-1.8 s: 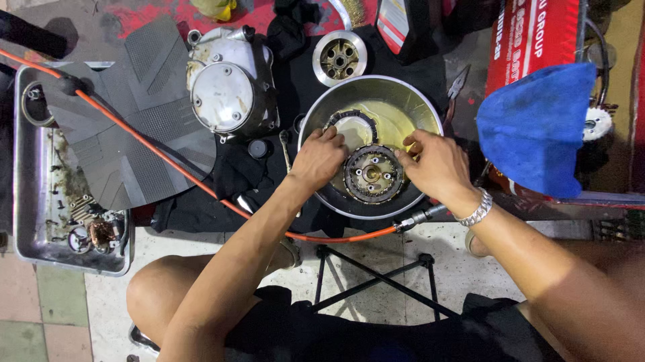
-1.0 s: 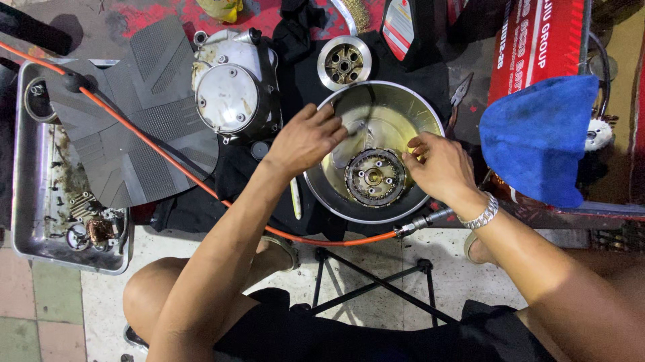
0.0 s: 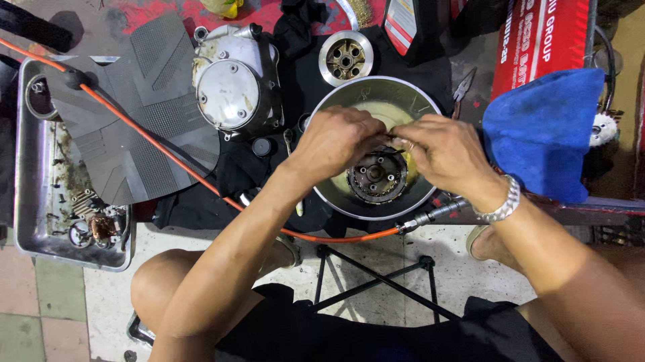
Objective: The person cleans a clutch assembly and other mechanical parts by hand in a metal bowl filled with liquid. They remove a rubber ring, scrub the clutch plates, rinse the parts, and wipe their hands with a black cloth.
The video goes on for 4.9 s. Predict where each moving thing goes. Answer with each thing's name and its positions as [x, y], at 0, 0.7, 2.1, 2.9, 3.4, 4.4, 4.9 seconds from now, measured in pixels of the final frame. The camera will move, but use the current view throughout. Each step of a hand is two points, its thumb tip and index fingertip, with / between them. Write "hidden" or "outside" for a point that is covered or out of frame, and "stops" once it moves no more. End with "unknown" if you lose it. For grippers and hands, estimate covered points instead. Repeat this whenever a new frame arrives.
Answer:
black clutch friction ring: [387, 144] [389, 102] [383, 99] [376, 118] [386, 105] [381, 115] [388, 102]
left hand: [382, 142]/[381, 129] [353, 109]/[355, 111] [352, 111]/[350, 105] [365, 127]/[361, 117] [358, 117]/[354, 108] [363, 123]/[360, 114] [358, 116]/[353, 104]
right hand: [410, 144]/[398, 131] [422, 97]/[413, 100] [410, 88]/[409, 79] [399, 125]/[385, 109] [411, 93]/[410, 85] [403, 119]/[397, 108] [413, 97]/[411, 88]

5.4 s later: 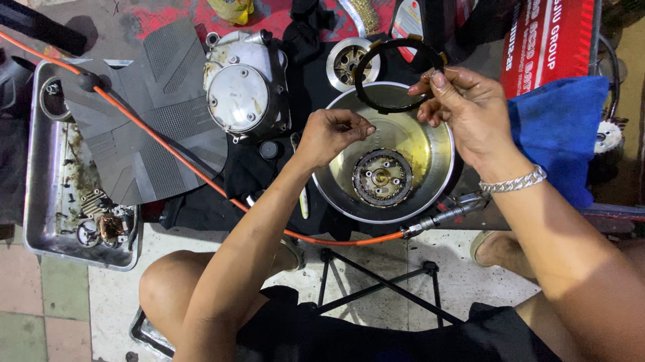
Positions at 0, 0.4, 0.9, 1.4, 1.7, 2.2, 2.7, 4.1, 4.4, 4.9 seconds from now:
black clutch friction ring: [399, 75] [398, 78] [398, 84] [400, 98] [401, 101] [389, 148] [387, 173] stops
left hand: [370, 133]/[367, 129] [372, 142]/[368, 132] [346, 149]/[347, 141] [345, 164]/[356, 139] [346, 151]/[360, 128] [360, 163]/[356, 153] [360, 173]/[352, 170] [368, 163]/[358, 161] [368, 165]/[362, 160] [369, 165]/[364, 158]
right hand: [436, 77]/[427, 82] [435, 84]/[424, 88] [430, 90]/[420, 92] [424, 102]/[421, 99] [425, 103]/[422, 100] [417, 142]/[417, 142] [409, 166]/[418, 166] [408, 176]/[421, 174] [407, 184]/[424, 181] [405, 162]/[404, 149]

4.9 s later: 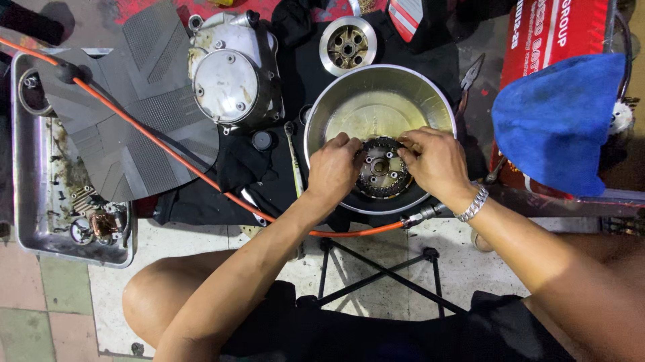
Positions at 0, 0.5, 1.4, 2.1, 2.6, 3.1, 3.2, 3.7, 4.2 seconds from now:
left hand: [364, 155]/[358, 149] [360, 158]/[347, 149] [358, 155]/[351, 156] [358, 162]/[355, 153] [360, 165]/[355, 152] [362, 162]/[355, 155] [363, 165]/[354, 155] [368, 162]/[366, 134] [350, 117]/[347, 105]
right hand: [401, 152]/[401, 137] [406, 157]/[414, 149] [405, 165]/[411, 154] [405, 169]/[404, 147] [400, 176]/[404, 143] [406, 160]/[409, 148] [404, 161]/[410, 145] [396, 163]/[406, 152] [398, 158]/[403, 133]

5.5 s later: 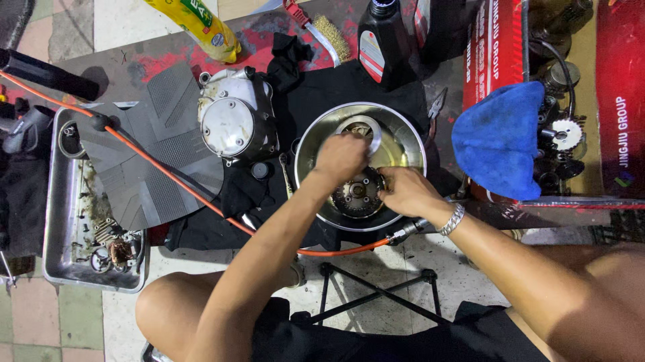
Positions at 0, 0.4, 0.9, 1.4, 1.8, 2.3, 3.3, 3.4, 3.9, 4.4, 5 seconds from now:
silver clutch pressure plate: [358, 137] [380, 137] [387, 148] [364, 136] [356, 154] [362, 161] [377, 150] [377, 153] [360, 155] [354, 183] [354, 184]
left hand: [365, 153]/[361, 149] [387, 161]/[388, 158] [373, 171]/[378, 154] [337, 150]/[342, 143] [353, 172]/[341, 155] [341, 165]/[339, 137] [358, 156]/[366, 140] [362, 166]/[361, 146] [345, 161]/[341, 147] [338, 188]/[330, 177] [337, 190]/[330, 177]
right hand: [380, 194]/[380, 169] [417, 159]/[415, 149] [425, 159]/[419, 144] [392, 149]/[383, 139] [376, 167]/[374, 149] [382, 168]/[374, 163] [366, 184]/[381, 114] [373, 191]/[380, 119] [384, 165]/[391, 156] [380, 187]/[381, 174] [379, 185]/[383, 179]

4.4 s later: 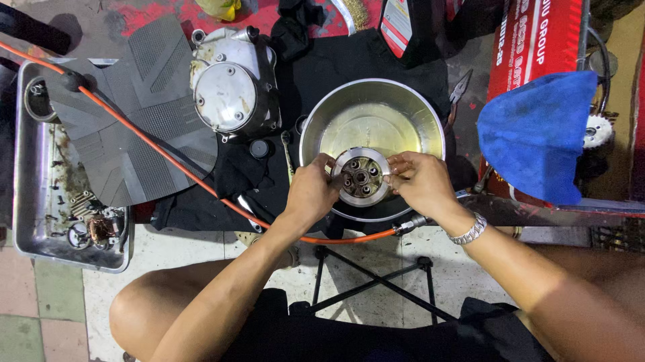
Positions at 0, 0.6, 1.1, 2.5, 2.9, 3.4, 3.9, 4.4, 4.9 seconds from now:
silver clutch pressure plate: [361, 176] [362, 178] [362, 178] [364, 175] [362, 175] [363, 173] [362, 170] [363, 172] [374, 166]
geared clutch basket assembly: [361, 179] [361, 179] [361, 179] [361, 179] [361, 179] [363, 175] [361, 173] [363, 175] [376, 167]
left hand: [342, 179]/[333, 166] [341, 181]/[333, 165] [340, 181]/[332, 165] [343, 174]/[335, 162] [356, 192]/[340, 157] [371, 202]/[352, 144] [369, 204]/[350, 146] [368, 210]/[356, 142] [378, 201]/[348, 127]
right hand: [388, 179]/[390, 164] [387, 177]/[392, 170] [385, 179]/[391, 174] [388, 175]/[395, 179] [385, 175]/[394, 175] [389, 172]/[395, 169] [387, 172]/[396, 168] [386, 179]/[391, 172] [390, 172]/[407, 152]

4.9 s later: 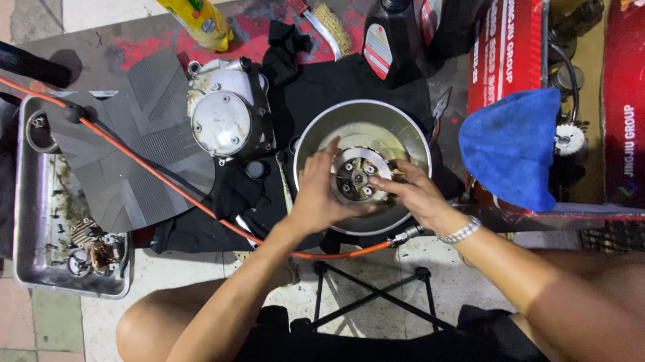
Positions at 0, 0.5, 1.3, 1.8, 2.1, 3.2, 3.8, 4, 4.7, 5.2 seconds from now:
silver clutch pressure plate: [361, 177] [368, 182] [364, 181] [358, 170] [354, 168] [360, 161] hidden hidden hidden hidden
geared clutch basket assembly: [363, 178] [368, 181] [363, 184] [358, 176] [355, 172] [352, 163] [385, 158] [389, 158] [386, 163] [383, 161]
left hand: [366, 209]/[334, 142] [352, 189]/[343, 171] [347, 181]/[338, 180] [338, 172]/[337, 185] [336, 170]/[335, 181] [355, 164]/[328, 155] [332, 156]/[342, 141] [371, 202]/[367, 155] [375, 178]/[364, 129] [368, 174]/[357, 136]
right hand: [376, 182]/[391, 163] [387, 188]/[388, 164] [381, 182]/[394, 172] [383, 162]/[384, 171] [380, 164]/[388, 183] [350, 201]/[359, 124] [400, 164]/[396, 136] [421, 146]/[402, 142] [421, 153]/[400, 146] [415, 155]/[397, 148]

